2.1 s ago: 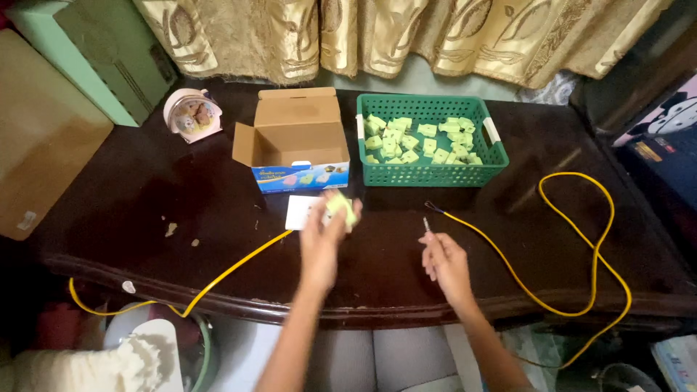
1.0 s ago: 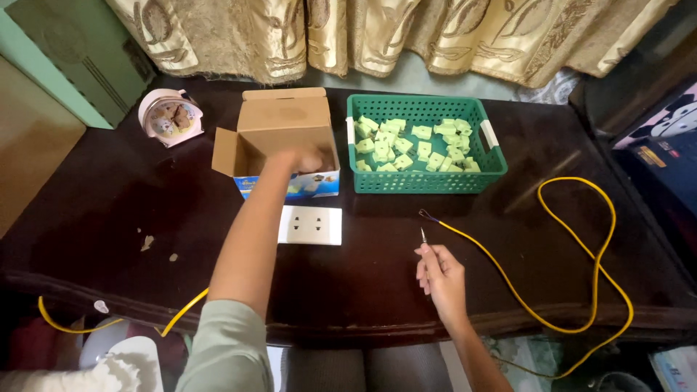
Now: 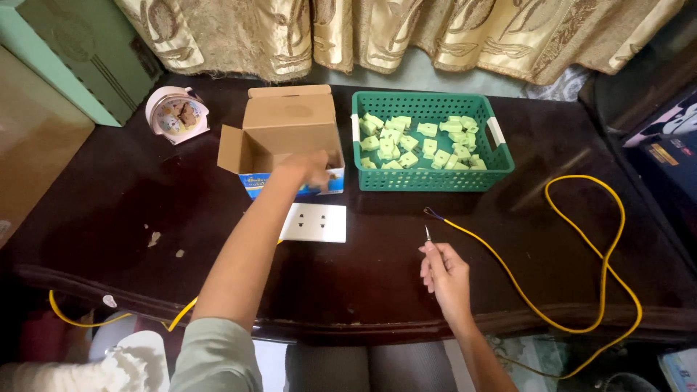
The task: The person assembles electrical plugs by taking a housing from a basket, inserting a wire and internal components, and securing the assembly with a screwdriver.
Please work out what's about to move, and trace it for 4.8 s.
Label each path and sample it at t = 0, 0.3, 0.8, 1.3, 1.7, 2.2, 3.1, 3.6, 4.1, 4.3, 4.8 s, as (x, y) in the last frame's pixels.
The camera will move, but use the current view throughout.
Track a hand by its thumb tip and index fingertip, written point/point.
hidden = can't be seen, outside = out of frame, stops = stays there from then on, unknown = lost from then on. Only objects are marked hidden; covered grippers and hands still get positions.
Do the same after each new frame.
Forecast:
red and yellow screwdriver: (429, 240) (429, 239) (429, 240) (428, 241) (429, 240) (435, 236) (425, 237) (418, 235) (410, 235) (414, 240) (405, 240)
light green plug housing base: hidden hidden hidden hidden (395, 171) (390, 257) (391, 255) (395, 257) stops
light green plug housing cover: hidden hidden hidden hidden (395, 169) (390, 255) (391, 253) (395, 254) stops
left hand: (328, 191)/(331, 171) (326, 192)/(314, 177) (372, 144)/(376, 150) (368, 162)/(369, 163) (401, 187)/(408, 153) (366, 235)/(390, 239) (399, 264)/(396, 249) (398, 271)/(388, 252) (402, 270)/(394, 253) stops
right hand: (429, 244)/(419, 254) (429, 244)/(419, 253) (429, 246)/(420, 256) (428, 247)/(419, 256) (430, 244)/(420, 252) (438, 242)/(425, 249) (442, 225)/(444, 216) (424, 227)/(428, 218) (422, 228)/(404, 208) (418, 231)/(421, 217) (409, 229)/(407, 222)

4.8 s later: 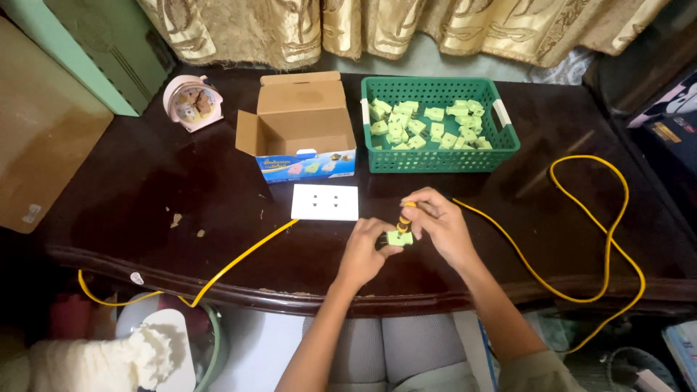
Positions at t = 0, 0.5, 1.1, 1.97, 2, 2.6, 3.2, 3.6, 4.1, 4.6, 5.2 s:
right hand: (408, 209)/(407, 202) (407, 210)/(411, 201) (412, 201)/(420, 196) (411, 202)/(401, 198) (412, 202)/(400, 194) (417, 196)/(405, 190) (419, 195)/(401, 188) (423, 195)/(408, 197) (419, 197)/(403, 192) (414, 198)/(404, 193) (422, 192)/(402, 190)

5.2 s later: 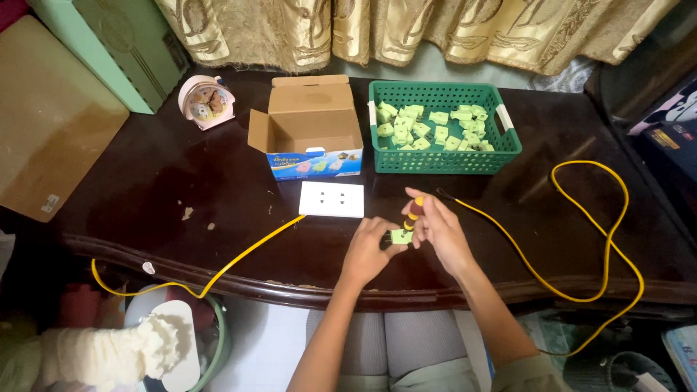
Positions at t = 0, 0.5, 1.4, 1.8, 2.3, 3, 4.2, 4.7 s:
red and yellow screwdriver: (413, 216) (416, 215) (430, 224) (431, 223) (435, 224) (448, 226) (443, 227) (444, 231)
light green plug housing base: (402, 237) (402, 237) (403, 258) (404, 258) (404, 258) (399, 258) (400, 241) (399, 237)
light green plug housing cover: (402, 236) (402, 236) (403, 256) (404, 257) (404, 257) (399, 257) (404, 260) (400, 252)
small metal screw: hidden hidden (401, 241) (397, 228) (397, 221) (397, 213) stops
left hand: (404, 247)/(398, 232) (403, 248)/(399, 231) (402, 272)/(393, 232) (416, 260)/(395, 230) (421, 252)/(400, 225) (417, 271)/(399, 234) (406, 256)/(399, 238) (383, 233)/(383, 226)
right hand: (427, 196)/(407, 194) (431, 198)/(416, 194) (444, 208)/(441, 207) (449, 210)/(444, 210) (456, 216)/(451, 215) (444, 230)/(455, 226) (440, 232)/(450, 226) (446, 223)/(451, 224)

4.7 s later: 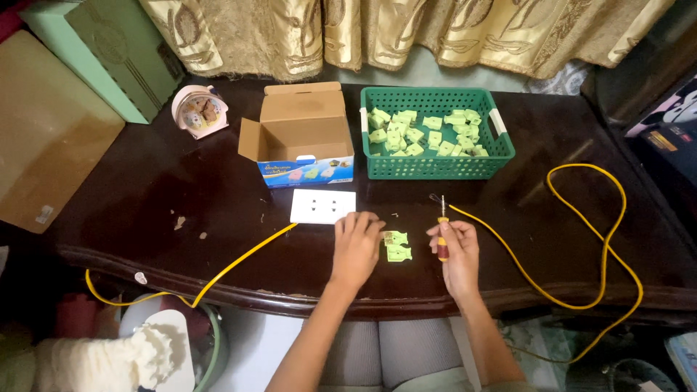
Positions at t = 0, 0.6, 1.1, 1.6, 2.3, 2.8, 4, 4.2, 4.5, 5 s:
red and yellow screwdriver: (443, 232) (432, 225) (417, 237) (418, 237) (414, 230) (415, 235) (418, 233) stops
metal plug prong: (386, 234) (391, 221) (389, 219) (391, 219) (391, 224) (391, 228) stops
left hand: (382, 235)/(382, 227) (386, 224)/(387, 226) (389, 225)/(387, 214) (392, 227)/(390, 218) (392, 232)/(392, 224) (391, 237)/(391, 230) (395, 238)/(395, 230) stops
right hand: (445, 224)/(450, 224) (432, 227)/(430, 224) (407, 239)/(406, 231) (406, 241)/(410, 231) (409, 237)/(413, 227) (409, 244)/(418, 230) (415, 239)/(418, 229) stops

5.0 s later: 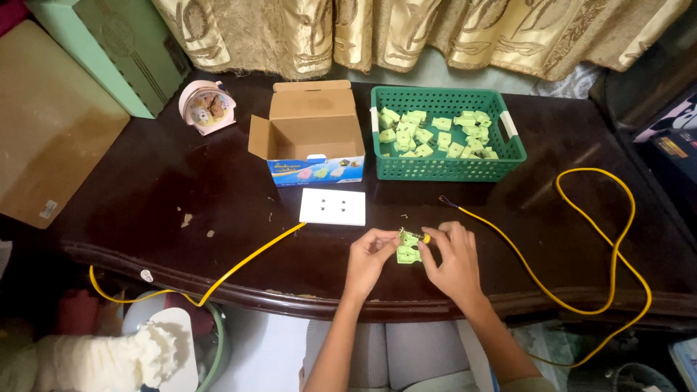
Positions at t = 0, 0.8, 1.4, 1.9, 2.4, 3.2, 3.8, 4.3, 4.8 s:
metal plug prong: (400, 233) (400, 232) (399, 232) (399, 231) (399, 233) (399, 233) (399, 234) (399, 234) (378, 230)
left hand: (401, 242)/(400, 234) (403, 242)/(401, 234) (401, 242)/(400, 235) (402, 242)/(400, 234) (402, 243)/(400, 235) (402, 242)/(400, 235) (400, 243)/(398, 236) (401, 244)/(399, 236) (374, 240)/(376, 235)

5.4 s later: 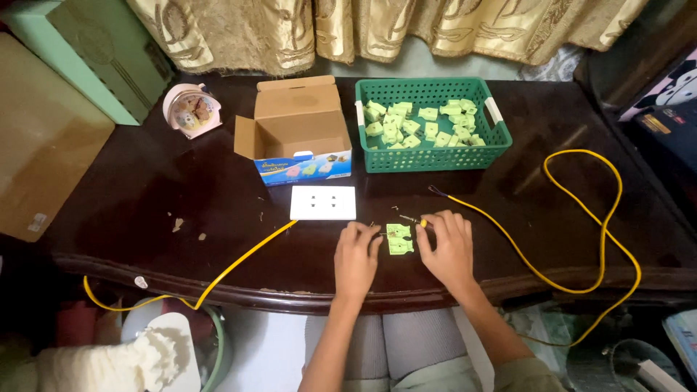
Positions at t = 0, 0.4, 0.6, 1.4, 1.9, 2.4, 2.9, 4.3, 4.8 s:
metal plug prong: (387, 234) (389, 233) (390, 231) (385, 216) (391, 217) (391, 221) stops
left hand: (381, 240)/(379, 232) (383, 236)/(380, 239) (382, 232)/(380, 238) (380, 222)/(380, 216) (390, 226)/(389, 214) (391, 231)/(390, 222) stops
right hand: (418, 227)/(423, 222) (419, 227)/(423, 221) (420, 226)/(424, 221) (416, 235)/(417, 223) (410, 236)/(415, 224) stops

